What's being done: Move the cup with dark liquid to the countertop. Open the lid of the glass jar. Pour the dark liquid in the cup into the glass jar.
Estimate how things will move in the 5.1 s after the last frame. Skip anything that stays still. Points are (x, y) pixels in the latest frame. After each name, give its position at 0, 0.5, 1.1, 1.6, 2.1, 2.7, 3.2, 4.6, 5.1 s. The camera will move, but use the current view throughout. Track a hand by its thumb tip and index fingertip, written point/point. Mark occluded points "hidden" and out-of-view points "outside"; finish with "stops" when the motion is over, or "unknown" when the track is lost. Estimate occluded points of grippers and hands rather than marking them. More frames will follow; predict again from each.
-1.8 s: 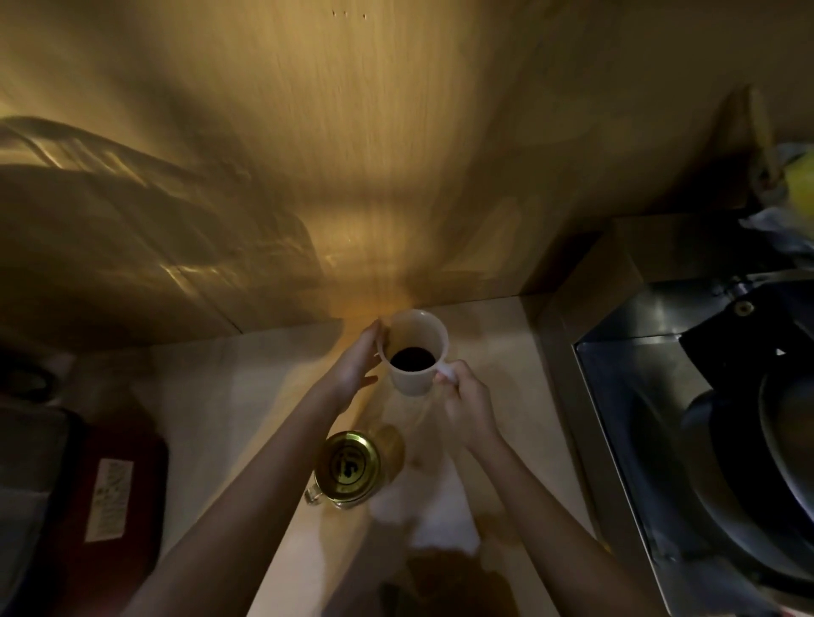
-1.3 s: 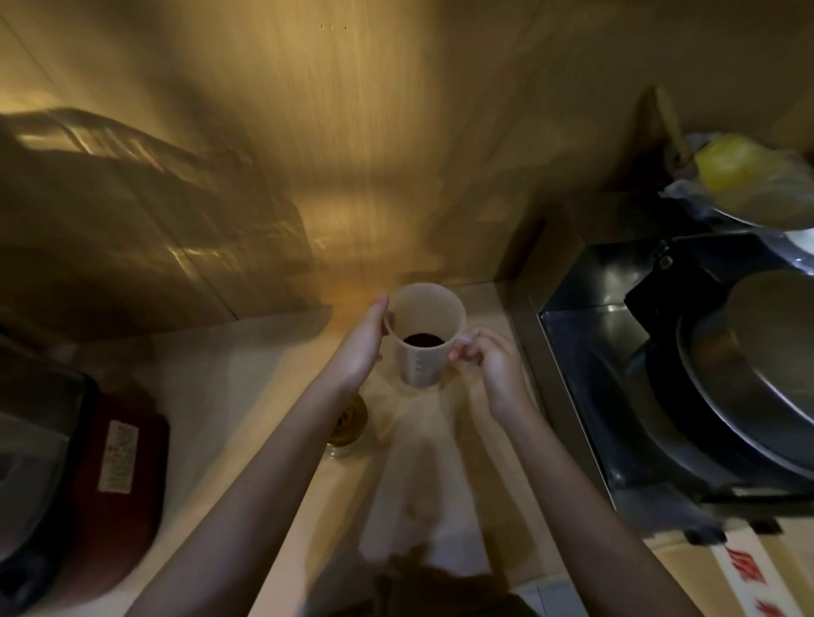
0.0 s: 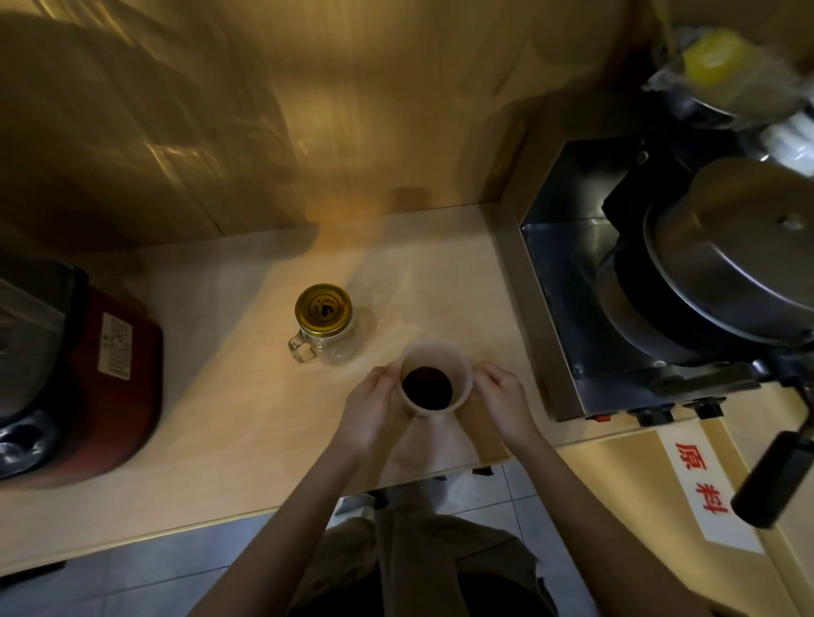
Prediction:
translucent plastic measuring cup: (434, 379) (431, 382) (431, 382) (431, 382) (431, 382) (431, 382) (431, 382) (393, 287) (408, 254)
glass jar with handle: (329, 332) (329, 332) (318, 333) (326, 325) (325, 326) (325, 322) (329, 326) (334, 326) (333, 314)
gold metal jar lid: (323, 309) (323, 309) (320, 313) (379, 277) (373, 302) (371, 307) (366, 312) stops
left hand: (396, 367)/(410, 373) (327, 345)/(303, 301) (344, 347)/(305, 304) (345, 348)/(309, 303) (344, 346)/(310, 302) (345, 345)/(310, 301) (342, 353)/(298, 322) (296, 330)/(317, 359) (300, 292)/(298, 329)
right hand: (471, 375)/(464, 392) (416, 306)/(410, 277) (312, 336)/(302, 277) (372, 309)/(370, 256) (373, 330)/(372, 281) (380, 317)/(378, 289) (452, 327)/(450, 354) (428, 261)/(430, 289) (416, 209)/(442, 245)

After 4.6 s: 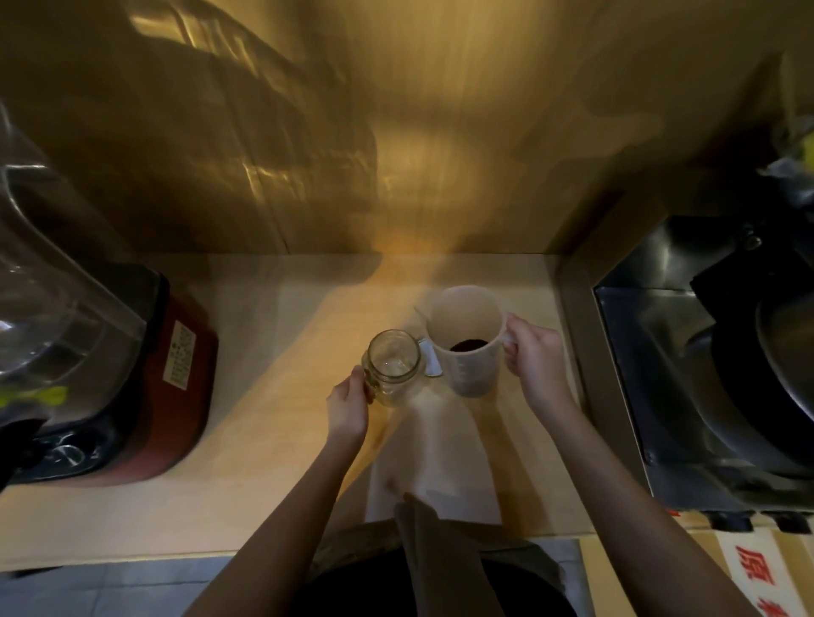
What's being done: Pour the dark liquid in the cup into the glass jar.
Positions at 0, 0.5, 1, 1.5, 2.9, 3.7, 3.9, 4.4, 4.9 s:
translucent plastic measuring cup: (467, 338) (487, 307) (480, 275) (483, 260) (487, 229) (494, 222) (495, 218) (498, 210) (498, 197)
glass jar with handle: (393, 365) (400, 355) (414, 337) (421, 326) (430, 322) stops
left hand: (355, 365)/(374, 398) (370, 328)/(365, 368) (388, 298)/(375, 344) (387, 289)/(378, 339) (391, 285)/(386, 330) (391, 283)/(389, 327) stops
right hand: (507, 317)/(510, 349) (505, 265)/(524, 303) (452, 211)/(501, 245) (460, 206)/(505, 235) (453, 191)/(500, 218) (448, 189)/(493, 214) (442, 184)/(494, 209) (443, 180)/(497, 200) (439, 177)/(494, 200)

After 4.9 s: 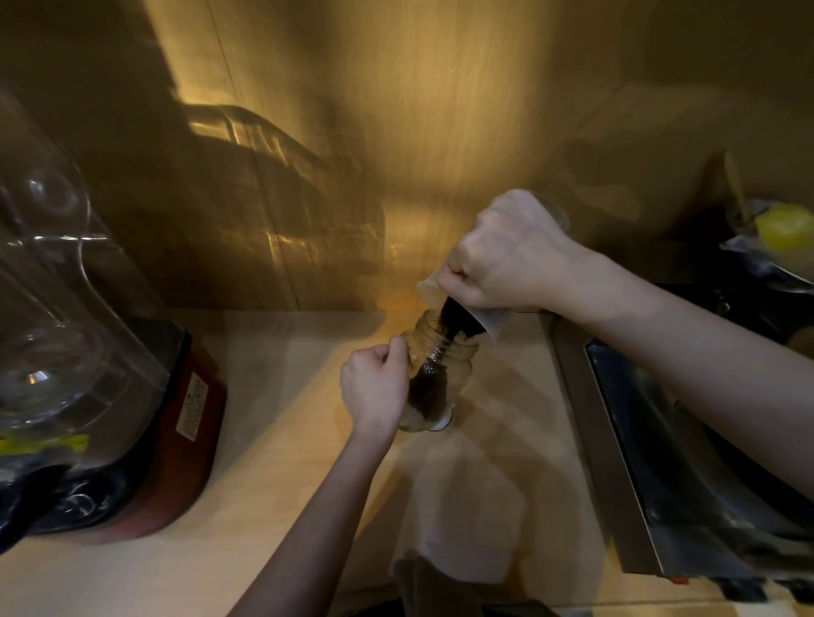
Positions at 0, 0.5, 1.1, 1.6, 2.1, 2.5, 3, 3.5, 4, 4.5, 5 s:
translucent plastic measuring cup: (490, 270) (489, 264) (487, 256) (487, 253) (490, 251) (492, 244) (487, 248) (488, 243) (488, 244) (490, 246) (476, 272)
right hand: (440, 254)/(487, 272) (434, 256)/(483, 271) (429, 254)/(482, 268) (428, 252)/(480, 266) (429, 255)/(481, 268) (429, 251)/(483, 264) (426, 258)/(481, 271) (426, 260)/(481, 274) (429, 266)/(475, 284) (429, 266)/(479, 285) (447, 237)/(486, 277)

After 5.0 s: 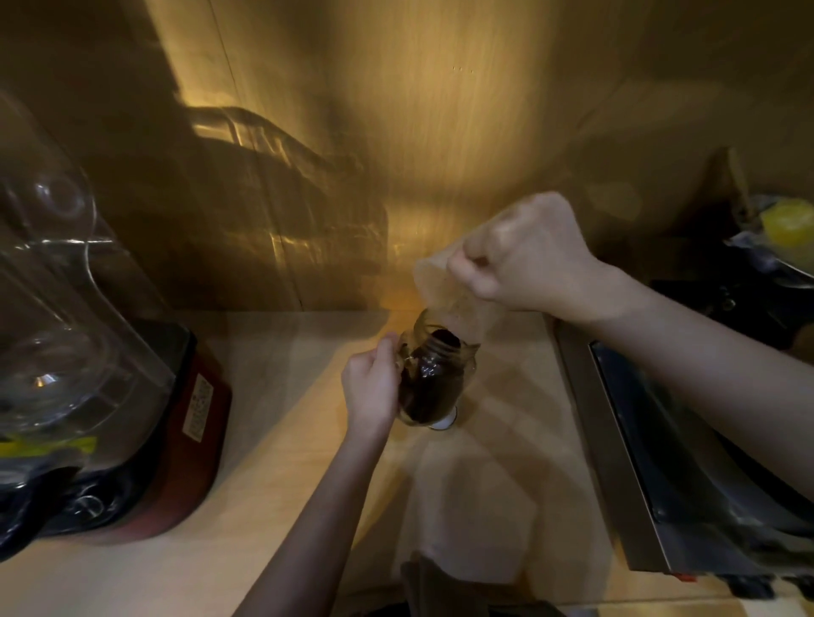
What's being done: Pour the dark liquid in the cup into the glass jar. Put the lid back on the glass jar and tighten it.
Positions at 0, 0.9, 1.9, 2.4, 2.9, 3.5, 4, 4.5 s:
translucent plastic measuring cup: (481, 271) (449, 331) (431, 344) stops
glass jar with handle: (434, 371) (383, 425) (390, 434) (392, 430) (390, 430) (378, 436) stops
gold metal jar lid: (443, 421) (443, 421) (443, 421) (442, 416) (437, 414) (389, 423) stops
left hand: (392, 332)/(402, 366) (350, 401)/(354, 427) (355, 412)/(368, 438) (355, 431)/(361, 413) (405, 460)/(375, 400) stops
right hand: (451, 236)/(491, 277) (476, 315)/(485, 345) (470, 382)/(476, 380) (425, 426)/(445, 378) (428, 449)/(419, 368) (389, 453)/(370, 392) (372, 443)/(396, 393) (387, 455)/(374, 383)

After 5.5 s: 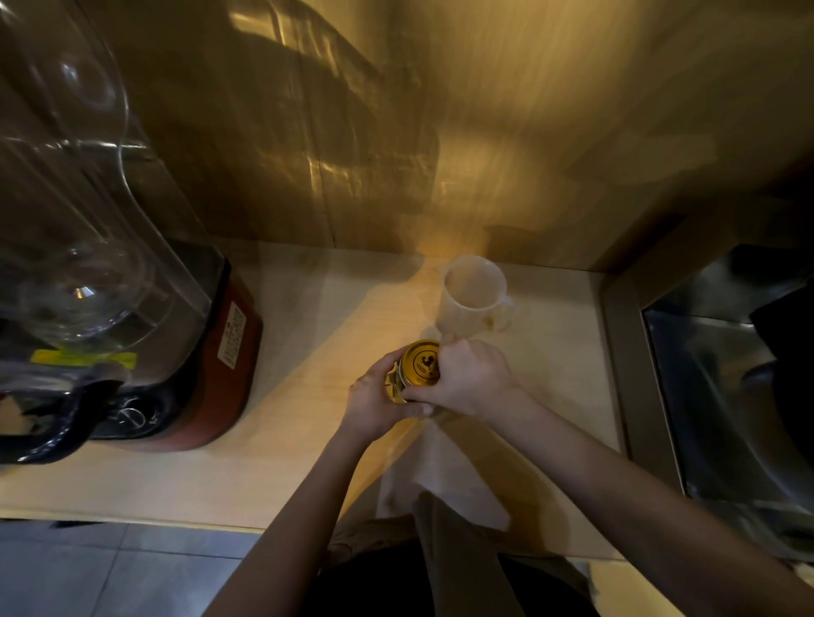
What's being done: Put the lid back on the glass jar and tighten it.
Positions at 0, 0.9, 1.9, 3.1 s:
right hand: (401, 383)/(445, 343) (448, 389)/(439, 342) (422, 391)/(443, 352) (408, 394)/(427, 328)

